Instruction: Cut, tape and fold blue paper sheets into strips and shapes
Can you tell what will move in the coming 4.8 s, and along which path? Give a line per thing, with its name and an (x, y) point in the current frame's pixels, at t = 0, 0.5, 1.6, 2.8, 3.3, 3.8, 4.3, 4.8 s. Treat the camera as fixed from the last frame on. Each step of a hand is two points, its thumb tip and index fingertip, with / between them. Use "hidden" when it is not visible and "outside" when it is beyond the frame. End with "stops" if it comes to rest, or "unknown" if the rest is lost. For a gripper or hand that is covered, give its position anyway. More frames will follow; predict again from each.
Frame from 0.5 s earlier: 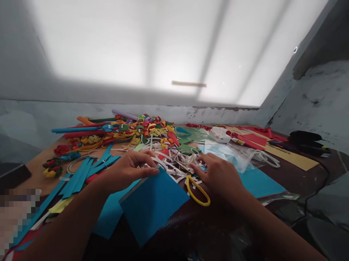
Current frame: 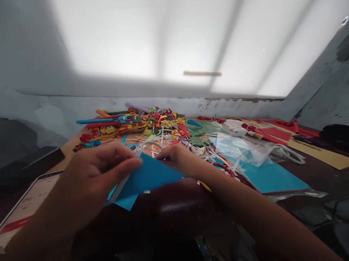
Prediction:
blue paper sheet with taped edge: (147, 176) (143, 179) (134, 188) (138, 187) (139, 188) (140, 190) (112, 186) (118, 162)
left hand: (147, 154)/(138, 167) (135, 170)/(133, 170) (129, 175)/(136, 169) (128, 176)/(137, 172) (124, 175)/(132, 172) (129, 177)/(137, 175) (64, 185)/(58, 183) (96, 161)/(74, 151)
right hand: (157, 164)/(159, 168) (139, 155)/(147, 159) (127, 174)/(121, 176) (130, 171)/(126, 173) (125, 174)/(122, 173) (127, 172)/(126, 178) (167, 138)/(168, 144) (141, 160)/(129, 139)

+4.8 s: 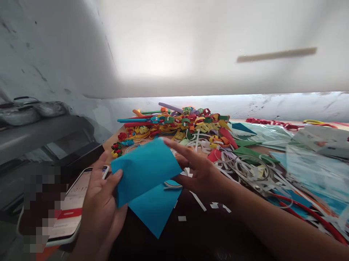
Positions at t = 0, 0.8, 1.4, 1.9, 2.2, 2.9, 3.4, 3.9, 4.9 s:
blue paper sheet with taped edge: (146, 170) (151, 169) (152, 158) (151, 157) (151, 158) (151, 187) (150, 195) stops
left hand: (124, 165)/(107, 150) (145, 188)/(138, 178) (145, 182)/(139, 182) (145, 182)/(138, 187) (145, 181)/(127, 184) (138, 214)/(140, 201) (139, 212)/(137, 222) (140, 212)/(136, 223) (147, 249)/(158, 213)
right hand: (172, 174)/(160, 145) (167, 175)/(172, 170) (168, 171)/(179, 169) (165, 169)/(177, 170) (163, 170)/(177, 169) (169, 192)/(172, 195) (160, 207)/(170, 210) (162, 209)/(172, 209) (161, 236)/(156, 229)

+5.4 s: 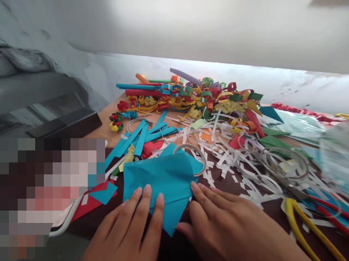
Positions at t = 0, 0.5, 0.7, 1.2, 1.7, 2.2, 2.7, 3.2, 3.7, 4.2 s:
blue paper sheet with taped edge: (159, 179) (160, 178) (160, 179) (158, 181) (158, 175) (163, 174) (159, 178) (159, 175) (152, 184) (152, 185)
left hand: (154, 231)/(160, 200) (152, 208)/(159, 205) (153, 206)/(156, 214) (151, 203)/(147, 212) (148, 189)/(143, 207) (144, 212)/(162, 192) (156, 242)/(158, 201) (145, 199)/(149, 206) (135, 189)/(131, 187) outside/(150, 202)
right hand: (180, 220)/(188, 212) (175, 204)/(179, 208) (175, 207)/(181, 210) (168, 202)/(176, 199) (169, 188)/(179, 195) (180, 184)/(184, 191) (186, 218)/(174, 191) (171, 196)/(177, 203) (178, 193)/(178, 205) (177, 196)/(169, 193)

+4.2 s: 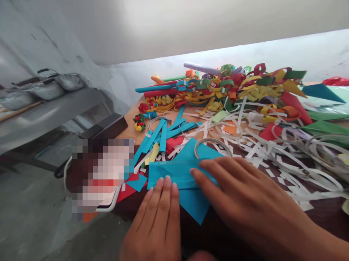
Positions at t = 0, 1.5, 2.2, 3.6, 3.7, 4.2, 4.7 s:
blue paper sheet with taped edge: (177, 175) (177, 177) (184, 185) (180, 180) (181, 179) (199, 156) (186, 195)
left hand: (204, 249)/(176, 190) (206, 230)/(187, 185) (167, 212)/(187, 195) (167, 205)/(168, 188) (164, 201)/(170, 184) (180, 156)/(197, 156) (189, 179)/(183, 182)
right hand: (202, 185)/(194, 183) (194, 183)/(200, 190) (197, 205)/(206, 216) (207, 197)/(205, 200) (207, 192)/(208, 200) (273, 137)/(243, 125) (213, 176)/(205, 173)

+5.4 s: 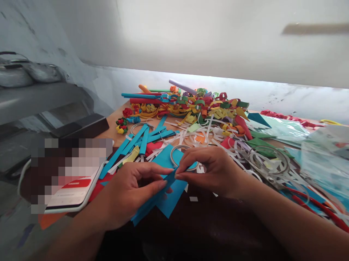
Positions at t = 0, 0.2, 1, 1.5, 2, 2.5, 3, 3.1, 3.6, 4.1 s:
blue paper sheet with taped edge: (161, 190) (163, 185) (171, 166) (174, 167) (170, 160) (161, 189) (154, 187) (153, 188) (154, 188) (172, 178)
left hand: (170, 181)/(174, 175) (175, 189)/(174, 172) (175, 175)/(172, 191) (177, 179)/(175, 192) (158, 170)/(153, 168) (156, 184)/(157, 192) (148, 184)/(149, 181) (147, 190)/(153, 177) (148, 227)/(149, 196) (138, 187)/(148, 197)
right hand: (175, 180)/(177, 179) (174, 170)/(178, 171) (174, 171)/(170, 151) (179, 170)/(174, 159) (182, 146)/(181, 147) (167, 195)/(165, 189) (166, 194)/(160, 189) (165, 197)/(161, 192) (167, 208)/(167, 205) (197, 203)/(219, 214)

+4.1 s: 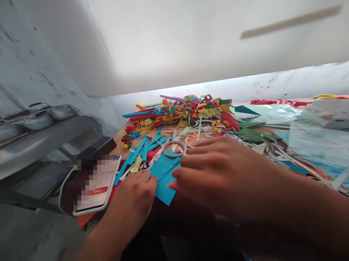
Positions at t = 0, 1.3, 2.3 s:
thin roll of white tape: (174, 149) (168, 143) (171, 136)
left hand: (144, 186)/(153, 194) (165, 192)/(167, 184) (160, 168)/(155, 165)
right hand: (173, 182)/(193, 189) (174, 146)/(165, 142) (176, 144)/(167, 133)

